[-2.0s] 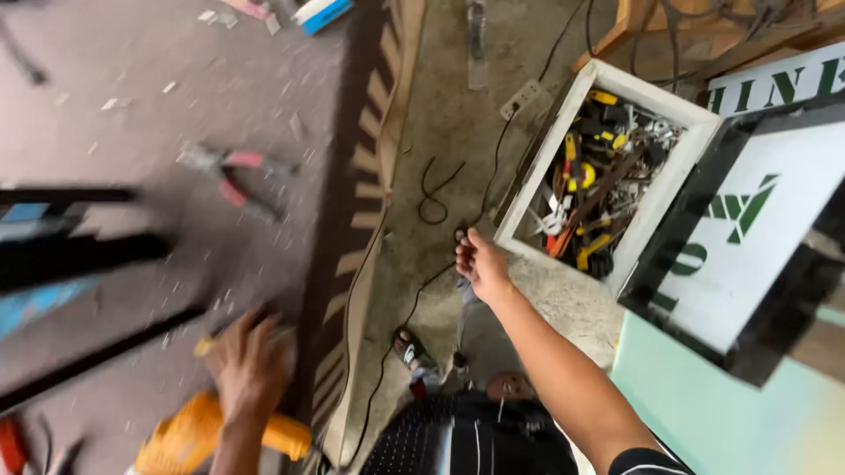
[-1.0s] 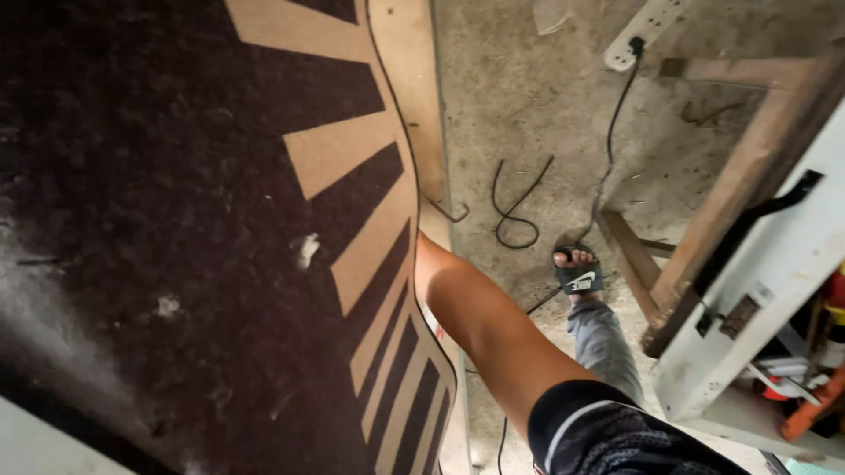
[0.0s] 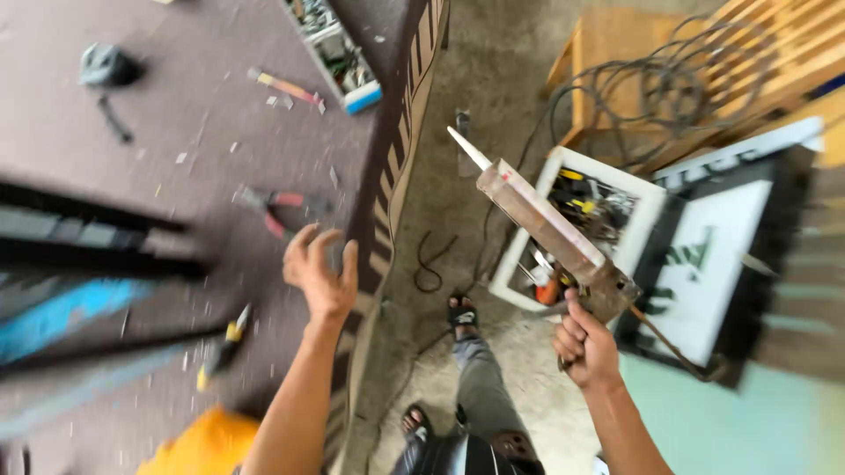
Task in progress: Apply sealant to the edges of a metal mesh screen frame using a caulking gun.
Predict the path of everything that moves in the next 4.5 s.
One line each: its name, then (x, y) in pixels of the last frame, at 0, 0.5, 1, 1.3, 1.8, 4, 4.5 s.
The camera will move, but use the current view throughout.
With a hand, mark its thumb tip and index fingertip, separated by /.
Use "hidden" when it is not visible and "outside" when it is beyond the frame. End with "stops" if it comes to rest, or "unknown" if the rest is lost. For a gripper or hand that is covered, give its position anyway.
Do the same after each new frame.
rusty caulking gun with sealant tube: (561, 248) (547, 469) outside outside outside outside outside
brown carpet with beige striped border: (185, 198) (185, 198) (185, 198) (185, 198) (249, 456) outside outside
left hand: (355, 254)/(326, 236) outside outside outside outside outside outside
right hand: (574, 308)/(570, 300) outside outside outside outside outside outside

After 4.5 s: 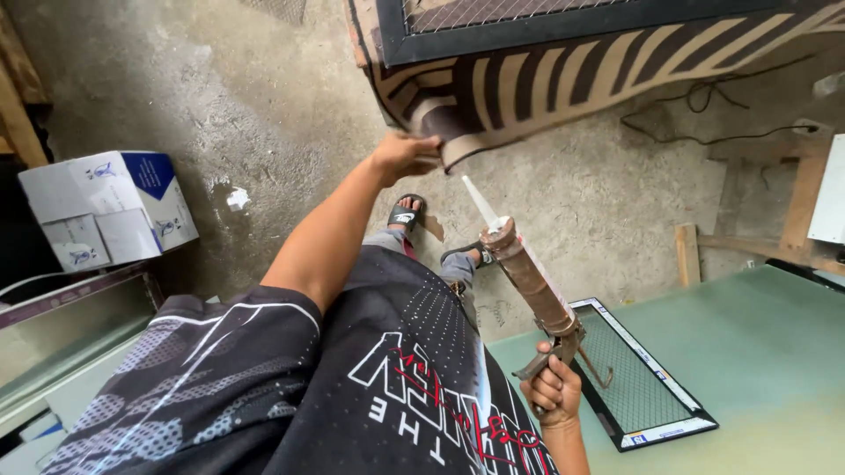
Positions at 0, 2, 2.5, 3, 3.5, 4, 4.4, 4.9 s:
rusty caulking gun with sealant tube: (541, 297) outside outside outside outside outside outside outside
brown carpet with beige striped border: (581, 53) outside stops
right hand: (554, 356)/(546, 346) outside (818, 61)/(831, 44) outside outside outside outside outside

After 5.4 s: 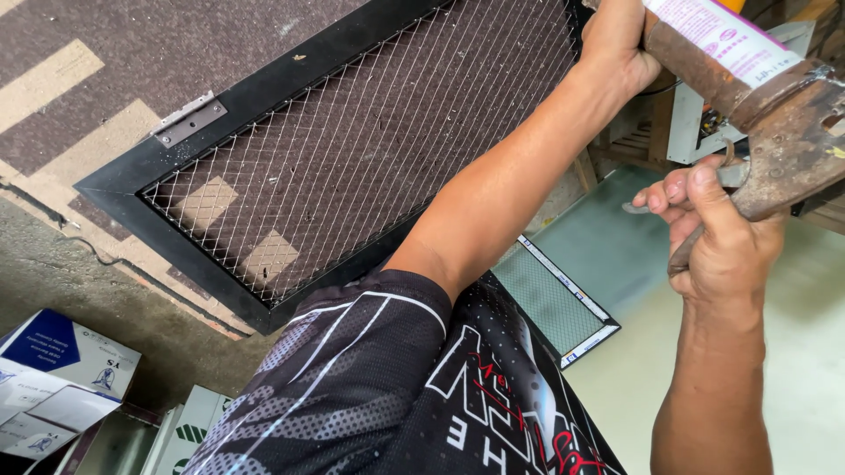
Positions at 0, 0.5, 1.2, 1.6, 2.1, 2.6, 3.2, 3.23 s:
rusty caulking gun with sealant tube: (739, 69) (729, 74) (691, 102) (690, 100) (688, 96) (690, 98) stops
left hand: outside outside outside/(659, 1) outside/(653, 2) outside/(649, 2) outside (636, 1)/(645, 5) (635, 2)/(644, 5)
right hand: (700, 172)/(702, 177) (691, 174)/(694, 178) (648, 189)/(645, 192) (644, 191)/(645, 195) (646, 196)/(651, 196) (645, 196)/(651, 196) (647, 201)/(646, 205) (646, 202)/(646, 205)

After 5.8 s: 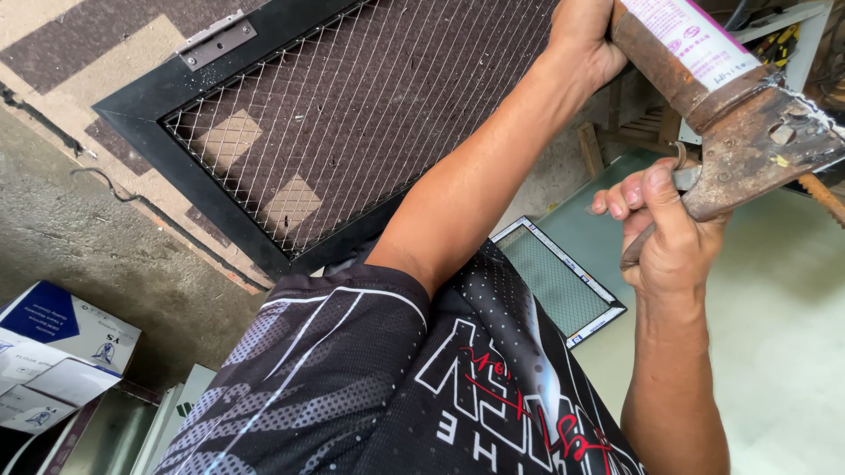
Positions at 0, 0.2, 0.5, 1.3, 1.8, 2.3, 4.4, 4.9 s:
rusty caulking gun with sealant tube: (702, 69) (699, 69) (695, 73) (688, 77) (685, 84) (681, 88) (639, 120) (649, 164)
right hand: (659, 168)/(652, 182) (654, 171)/(648, 187) (649, 175)/(643, 188) (640, 184)/(636, 194) (638, 188)/(632, 201) (631, 195)/(629, 214) (583, 260)/(610, 184) (585, 255)/(598, 232)

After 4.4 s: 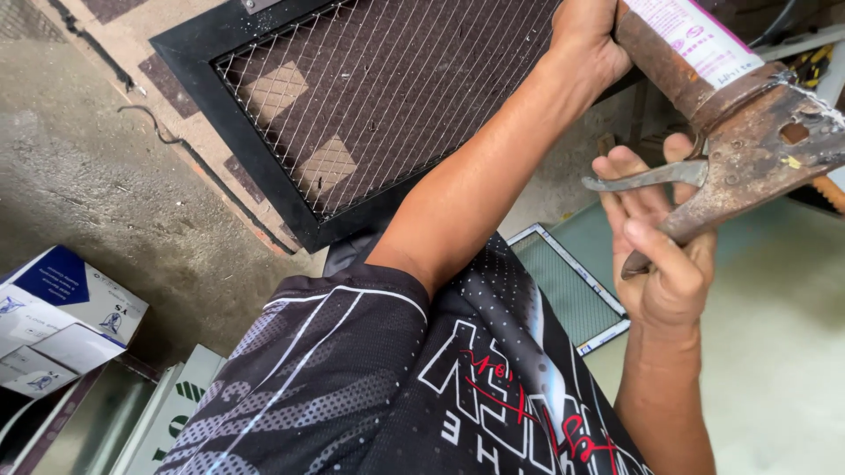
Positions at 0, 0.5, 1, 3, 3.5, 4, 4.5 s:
rusty caulking gun with sealant tube: (708, 69) (706, 126) (685, 83) (655, 72) (643, 80) (654, 106) (643, 112)
right hand: (633, 217)/(666, 141) (627, 224)/(642, 201) (600, 200)/(614, 182) (577, 200)/(585, 188) (566, 206)/(573, 197) (551, 216)/(558, 206) (538, 225)/(544, 215)

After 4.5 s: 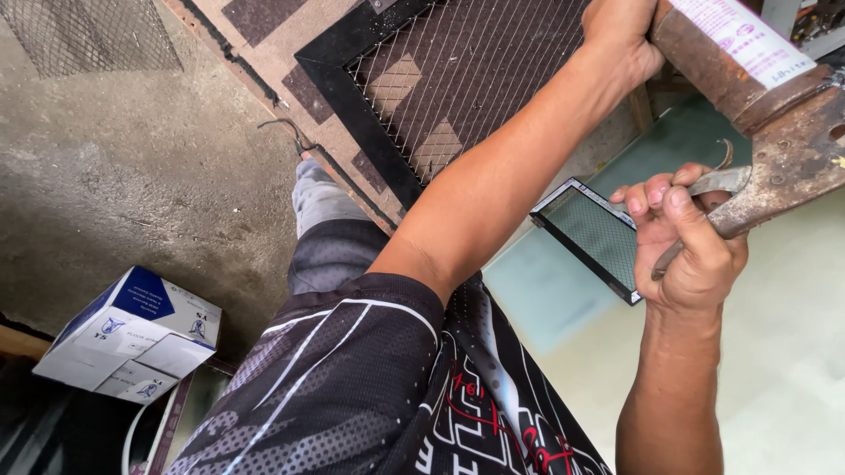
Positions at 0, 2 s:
rusty caulking gun with sealant tube: (750, 69) (693, 106)
right hand: (677, 194)/(681, 183) (628, 228)/(635, 217)

